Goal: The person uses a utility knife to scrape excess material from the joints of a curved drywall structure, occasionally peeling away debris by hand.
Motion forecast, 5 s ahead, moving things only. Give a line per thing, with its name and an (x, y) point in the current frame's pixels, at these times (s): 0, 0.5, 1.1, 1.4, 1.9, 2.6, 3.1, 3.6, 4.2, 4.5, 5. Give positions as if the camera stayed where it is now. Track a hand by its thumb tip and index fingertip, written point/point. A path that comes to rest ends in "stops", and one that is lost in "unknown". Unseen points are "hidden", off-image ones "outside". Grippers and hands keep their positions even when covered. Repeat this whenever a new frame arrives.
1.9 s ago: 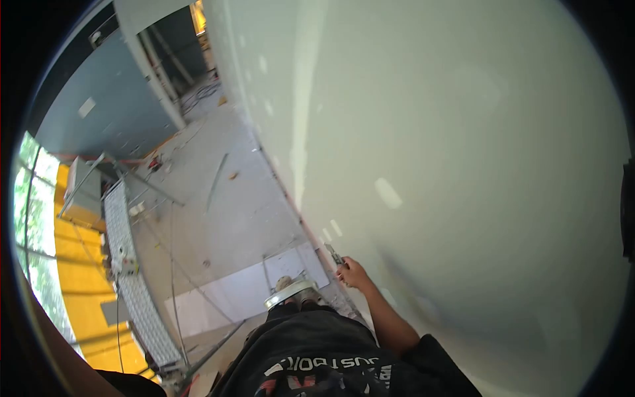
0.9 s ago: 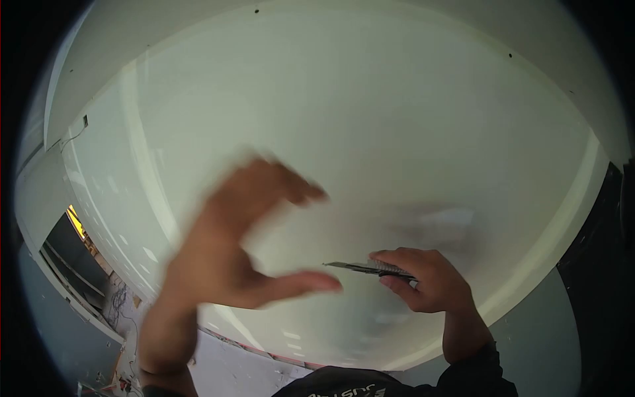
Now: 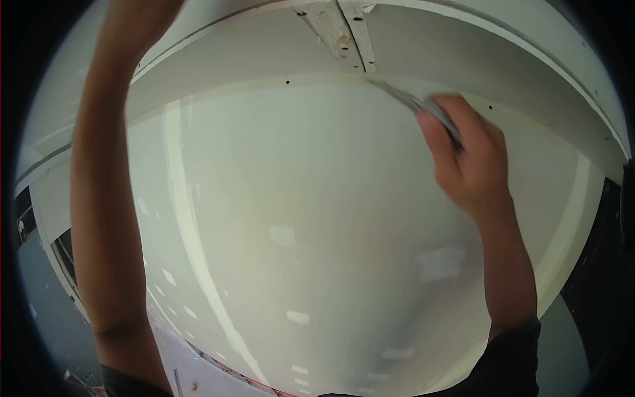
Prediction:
silver and black utility knife: (429, 110) (409, 56) (407, 52) (402, 59) (405, 60) (414, 121) (407, 58) (399, 60) (405, 60) (400, 60) (424, 103)
right hand: (419, 118)/(435, 109) (398, 67)/(418, 61) (396, 62)/(424, 65) (386, 65)/(416, 75) (398, 68)/(422, 69) (405, 124)/(422, 123) (398, 66)/(425, 65) (385, 65)/(411, 74) (391, 66)/(418, 69) (385, 65)/(413, 70) (411, 105)/(429, 103)

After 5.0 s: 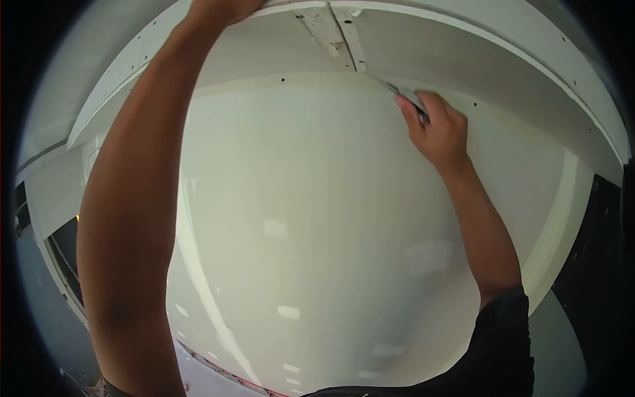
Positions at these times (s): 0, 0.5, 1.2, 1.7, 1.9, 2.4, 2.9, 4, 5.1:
silver and black utility knife: (409, 98) (385, 63) (386, 64) (389, 69) (408, 93) (403, 62) (399, 60) (403, 65) (406, 81)
right hand: (396, 101)/(414, 99) (374, 67)/(394, 67) (375, 63)/(391, 60) (378, 75)/(395, 74) (395, 94)/(410, 91) (395, 70)/(382, 59) (390, 66)/(378, 55) (393, 69)/(390, 61) (397, 80)/(388, 72)

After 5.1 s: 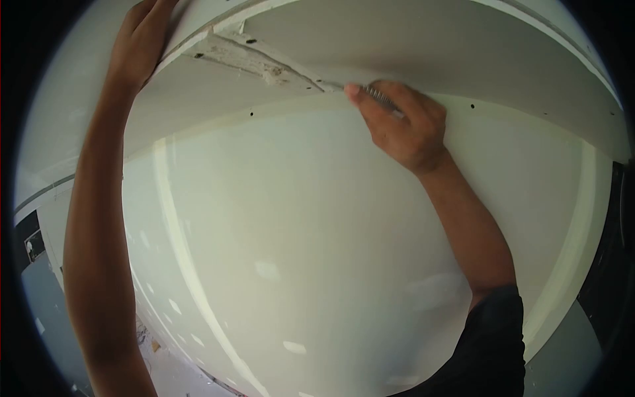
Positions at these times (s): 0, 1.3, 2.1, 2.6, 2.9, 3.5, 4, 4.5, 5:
silver and black utility knife: (371, 93) (368, 98) (335, 258) (287, 361) (267, 295) (224, 100) (226, 97) (256, 154) (214, 101)
left hand: outside outside/(163, 9) (313, 311)/(314, 291) (292, 363)/(304, 368) (271, 303)/(263, 284) (227, 110)/(223, 92) (224, 107)/(223, 89) (251, 165)/(253, 150) (216, 108)/(216, 87)
right hand: (362, 94)/(343, 87) (372, 103)/(365, 97) (334, 267)/(343, 268) (307, 383)/(304, 368) (328, 382)/(329, 373) (446, 331)/(445, 329) (473, 313)/(473, 314) (471, 310)/(470, 313) (468, 314)/(469, 317)

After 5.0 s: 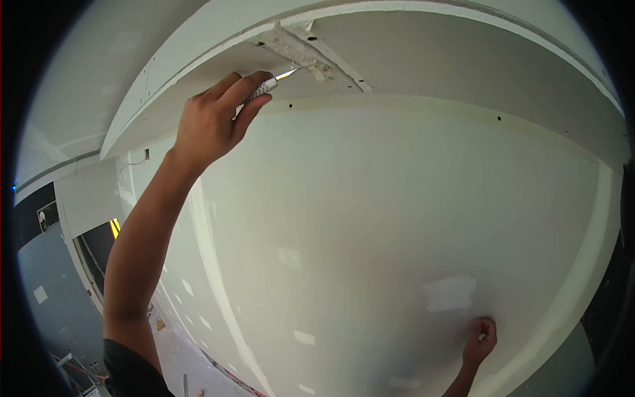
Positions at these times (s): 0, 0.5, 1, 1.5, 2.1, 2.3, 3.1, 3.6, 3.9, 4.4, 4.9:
silver and black utility knife: (264, 88) (282, 93) (262, 93) (268, 88) (280, 90) (276, 88) (284, 90) (294, 119) (382, 213) (376, 90) (384, 83)
left hand: (265, 95)/(267, 75) (276, 104)/(273, 89) (265, 103)/(266, 83) (271, 95)/(270, 77) (281, 98)/(278, 85) (278, 98)/(274, 80) (290, 103)/(286, 89) (295, 134)/(297, 119) (391, 211)/(390, 204) (151, 30)/(163, 41) outside/(237, 2)
right hand: (477, 321)/(478, 324) (477, 323)/(477, 326) (474, 324)/(476, 327) (473, 323)/(475, 327) (474, 325)/(476, 328) (464, 326)/(468, 328) (464, 330)/(467, 333) (451, 324)/(456, 323) (383, 271)/(406, 230) (371, 107)/(395, 99) (381, 97)/(402, 91)

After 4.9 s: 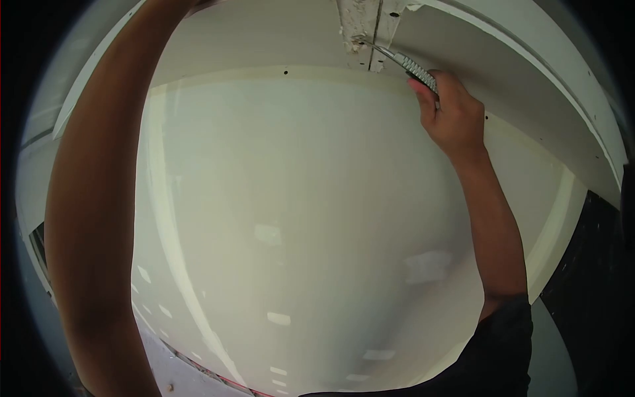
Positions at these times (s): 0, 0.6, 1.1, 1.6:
silver and black utility knife: (415, 70) (425, 83) (418, 74) (425, 77)
right hand: (409, 83)/(430, 82) (417, 94)/(438, 94) (409, 85)/(428, 84) (416, 87)/(439, 90)

